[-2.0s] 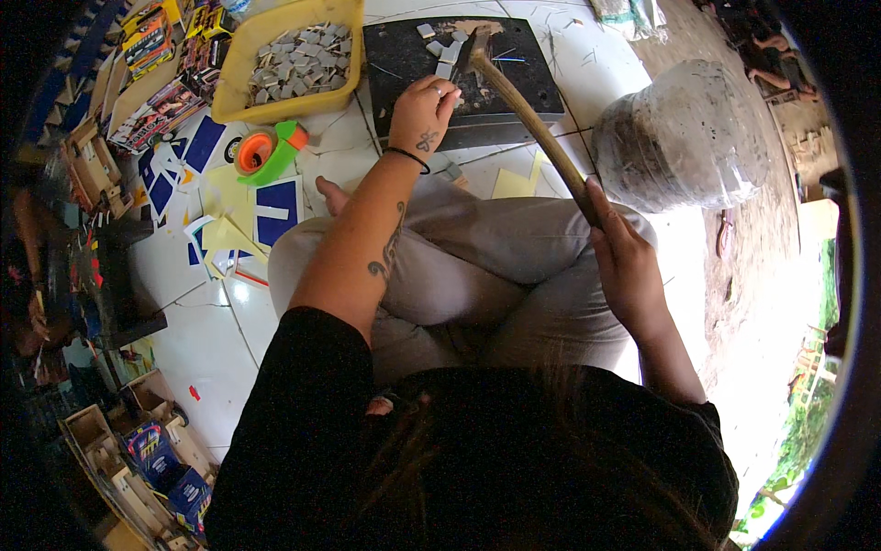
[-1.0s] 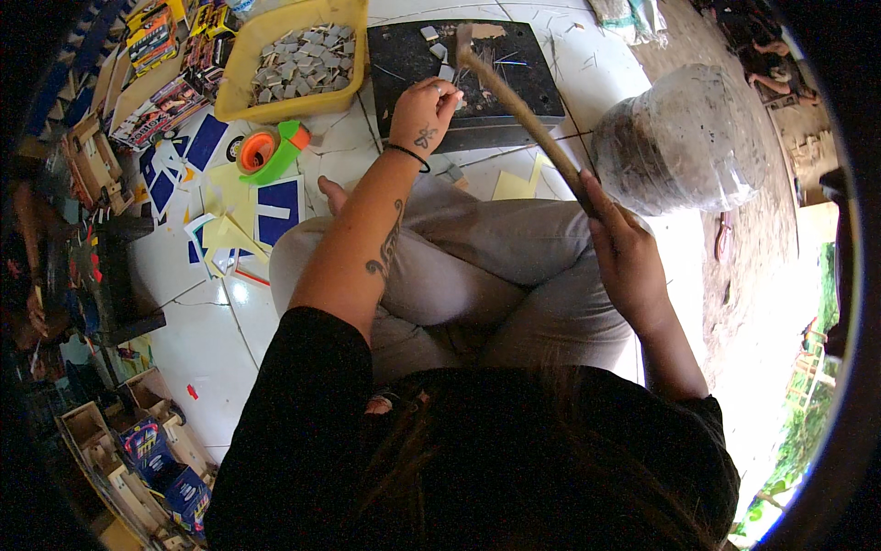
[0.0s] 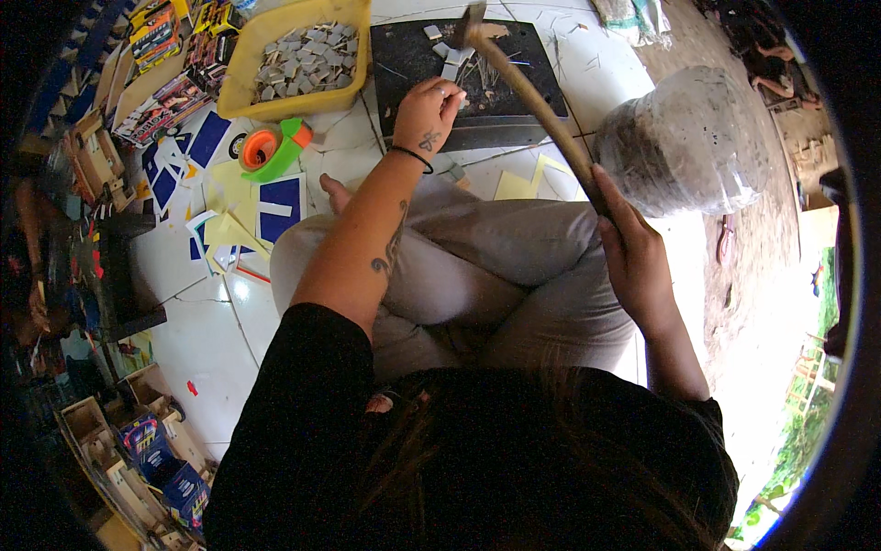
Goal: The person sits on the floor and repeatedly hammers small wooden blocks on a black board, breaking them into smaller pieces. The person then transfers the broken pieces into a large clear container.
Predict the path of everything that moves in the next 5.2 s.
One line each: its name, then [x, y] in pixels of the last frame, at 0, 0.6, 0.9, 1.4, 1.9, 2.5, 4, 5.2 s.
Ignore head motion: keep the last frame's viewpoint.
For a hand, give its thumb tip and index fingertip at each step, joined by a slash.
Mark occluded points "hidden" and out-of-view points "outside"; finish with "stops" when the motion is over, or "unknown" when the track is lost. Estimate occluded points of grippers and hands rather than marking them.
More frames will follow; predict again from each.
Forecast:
wooden-handled hammer: [548, 118] [564, 100] [541, 103] [531, 70] stops
left hand: [462, 97]/[456, 98] [460, 88]/[460, 92] [459, 90]/[479, 105] [476, 117]/[481, 133] [479, 120]/[479, 128] [474, 125]/[471, 109] [464, 123]/[467, 105] [466, 119]/[460, 94]
right hand: [604, 223]/[600, 168] [576, 155]/[578, 112] [552, 144]/[560, 105] [493, 96]/[492, 102] [498, 97]/[492, 104] [497, 104]/[499, 93] [522, 99]/[526, 94] [518, 96]/[522, 94]

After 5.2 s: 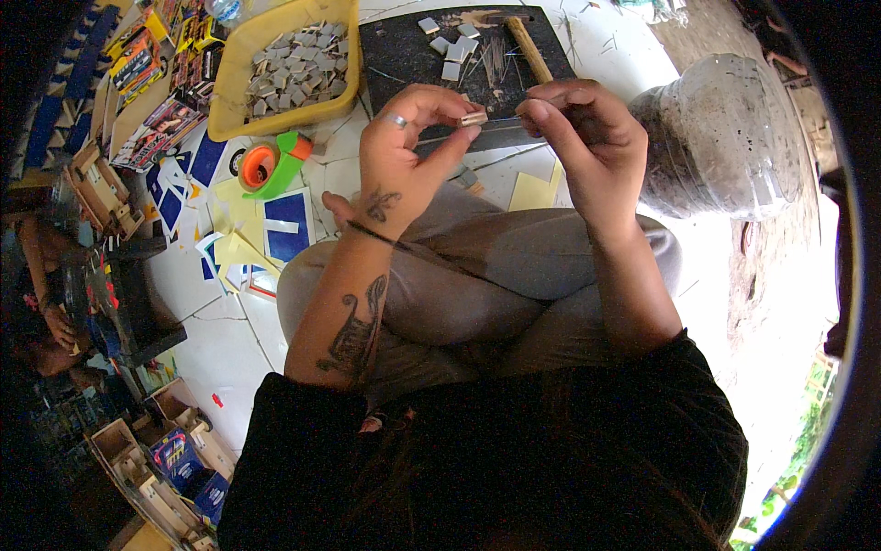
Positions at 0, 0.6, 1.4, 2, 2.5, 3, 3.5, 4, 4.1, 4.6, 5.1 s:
wooden-handled hammer: [540, 69] [540, 69] [540, 69] [556, 103] [556, 130] [585, 117] [568, 126] stops
small grey wooden block: [474, 118] [451, 104] [457, 100] [456, 100] [465, 108] [474, 117] [484, 127] [488, 152] [488, 157] [491, 177] [491, 177]
small grey wooden block: [450, 70] [450, 70] [450, 70] [450, 70] [450, 70] [450, 70] [450, 70] [450, 70] [450, 70] [455, 84] [463, 104]
thin metal pin: [507, 117] [466, 84] [452, 94] hidden hidden hidden hidden [585, 81] [575, 81] [523, 84] [471, 91]
left hand: [470, 134]/[460, 107] [449, 113]/[446, 102] [449, 111]/[447, 103] [453, 97]/[448, 98] [455, 96]/[447, 101] [452, 98]/[447, 98] [487, 114]/[481, 108] [503, 171]/[494, 161] [492, 142]/[484, 131] [454, 89]/[452, 76] [460, 108]/[457, 101]
right hand: [529, 109]/[532, 106] [477, 81]/[480, 74] [458, 90]/[459, 82] [560, 129]/[577, 91] [604, 234]/[605, 189] [614, 206]/[617, 161] [531, 124]/[538, 88] [575, 85]/[568, 82] [563, 90]/[557, 82] [551, 90]/[549, 89] [482, 91]/[479, 81]

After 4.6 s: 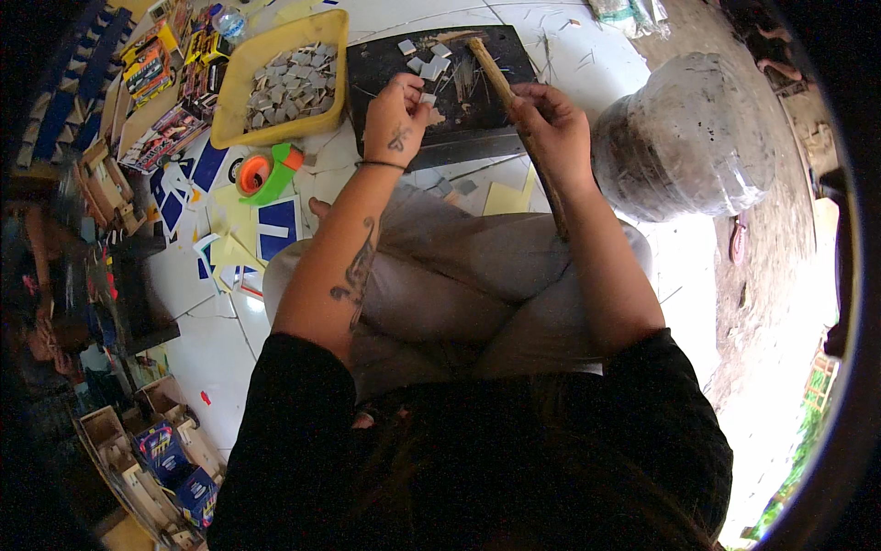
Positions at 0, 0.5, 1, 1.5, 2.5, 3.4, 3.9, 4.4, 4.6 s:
wooden-handled hammer: [520, 124] [520, 124] [520, 124] [520, 124] [525, 108] [512, 155] [524, 129] [526, 137] [524, 148]
small grey wooden block: [428, 99] [435, 117] [434, 116] [435, 116] [435, 118] [437, 118] hidden hidden hidden
thin metal pin: [487, 96] [440, 104] [436, 104] [436, 102] [440, 93] stops
left hand: [429, 105]/[427, 93] [433, 122]/[431, 115] [437, 120]/[430, 116] [437, 121]/[431, 116] [441, 111]/[435, 112] stops
right hand: [513, 100]/[512, 100] [450, 104]/[448, 96] [444, 103]/[443, 95] [443, 103]/[441, 95] [551, 175]/[554, 140] [574, 263]/[572, 210] [585, 256]/[581, 201] [580, 259]/[576, 203] [580, 261]/[576, 206]

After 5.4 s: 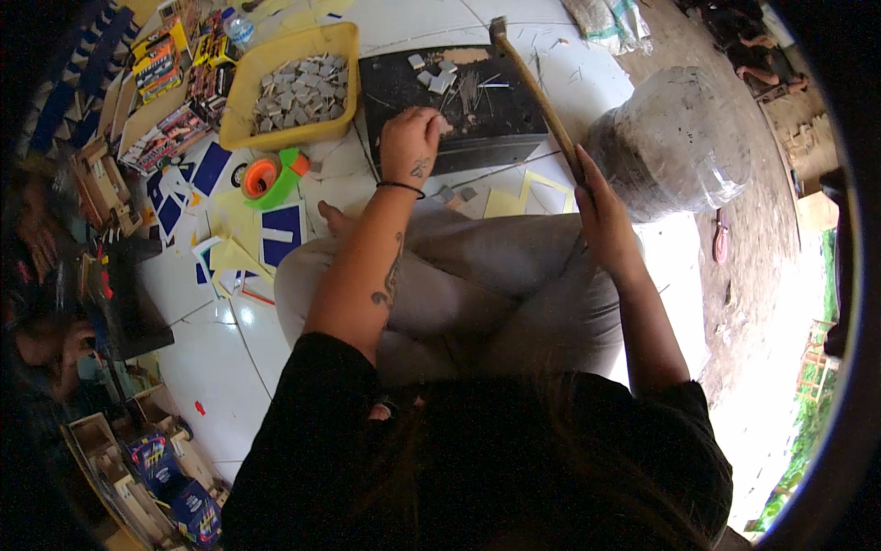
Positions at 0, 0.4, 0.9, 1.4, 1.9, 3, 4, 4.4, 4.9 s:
wooden-handled hammer: [555, 121] [535, 110] [559, 156] [559, 156] [559, 156] [541, 114] [514, 159] [510, 156] [542, 105]
small grey wooden block: hidden hidden hidden [422, 130] [432, 127] [434, 125] [431, 135] [431, 129] [376, 107]
thin metal pin: hidden hidden hidden [478, 91] [439, 114] [435, 107] hidden hidden hidden
left hand: [434, 117]/[430, 119] [303, 103]/[289, 89] [429, 93]/[426, 82] [423, 137]/[426, 129] [430, 133]/[426, 127] [435, 121]/[431, 121] [432, 130]/[430, 129] [433, 123]/[429, 123] [375, 102]/[364, 92]
right hand: [580, 190]/[579, 148] [553, 142]/[552, 113] [492, 87]/[495, 85] [477, 104]/[478, 98] [440, 113]/[446, 113] [552, 152]/[560, 119] [574, 254]/[572, 208] [571, 240]/[568, 199] [566, 141]/[564, 123]

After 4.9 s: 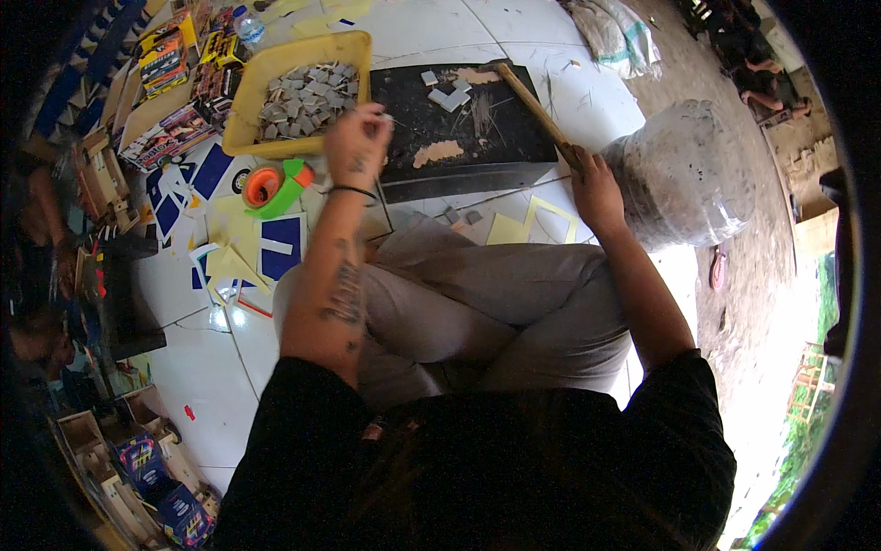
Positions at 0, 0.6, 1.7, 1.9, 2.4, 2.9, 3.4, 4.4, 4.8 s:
wooden-handled hammer: [553, 132] [549, 138] [549, 138] [549, 138] [549, 138] [558, 148] [540, 181] [527, 111] [527, 111]
small grey wooden block: [438, 96] [437, 97] [449, 149] [448, 149] [450, 151] [453, 150] [452, 152] hidden hidden
thin metal pin: hidden hidden [457, 128] [456, 126] [454, 127] [456, 126] [457, 125] [474, 150] [467, 146]
left hand: [385, 117]/[374, 107] [437, 101]/[424, 91] [453, 156]/[445, 148] [451, 156]/[443, 148] [456, 147]/[450, 144] [456, 144]/[449, 147] [454, 144]/[447, 148] [469, 162]/[461, 164] [465, 153]/[470, 169]
right hand: [575, 169]/[574, 151] [496, 119]/[500, 120] [459, 139]/[464, 134] [457, 139]/[462, 135] [488, 141]/[499, 118] [581, 200]/[575, 182] [573, 276]/[572, 240] [506, 148]/[511, 129] [472, 136]/[469, 138]

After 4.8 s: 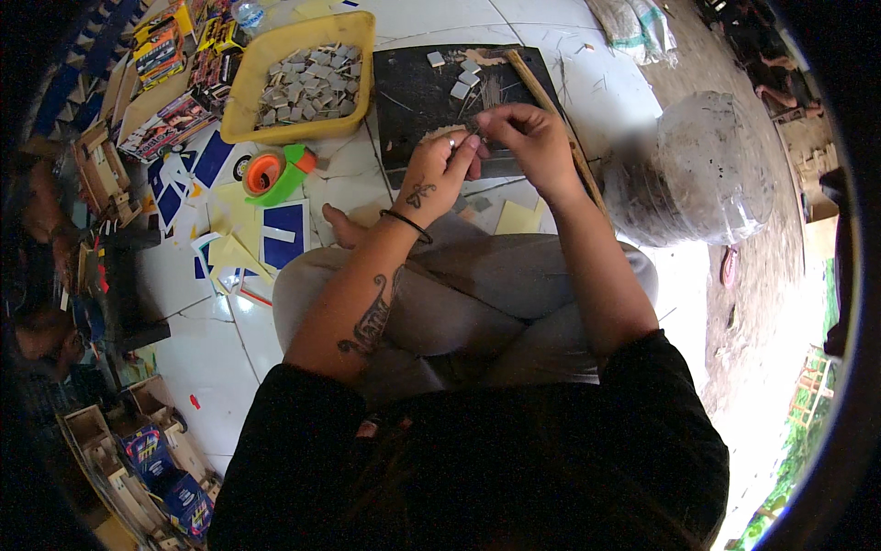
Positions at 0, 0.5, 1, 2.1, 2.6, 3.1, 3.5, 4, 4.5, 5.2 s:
wooden-handled hammer: [564, 129] [564, 129] [564, 129] [533, 163] [529, 165] [536, 153] [524, 171] [577, 126] [535, 80] [535, 80]
small grey wooden block: [460, 90] [460, 90] [460, 90] [460, 90] [460, 90] [460, 90] [460, 90] [460, 90] [460, 90] [438, 130]
thin metal pin: [476, 131] [486, 128] [490, 130] [447, 104] [446, 105] [446, 106] hidden hidden hidden hidden
left hand: [474, 138]/[479, 155] [479, 140]/[482, 164] [485, 146]/[486, 165] [446, 119]/[437, 122] [444, 120]/[437, 123] [442, 122]/[436, 125] [442, 122]/[435, 126] [441, 123]/[432, 116] [413, 73]/[385, 57] [438, 135]/[434, 127]
right hand: [482, 120]/[478, 123] [489, 111]/[489, 128] [498, 110]/[494, 131] [570, 233]/[571, 200] [567, 239]/[570, 201] [564, 234]/[565, 199] [560, 234]/[561, 198] [592, 161]/[596, 137] [510, 114]/[523, 100] [503, 107]/[511, 102]

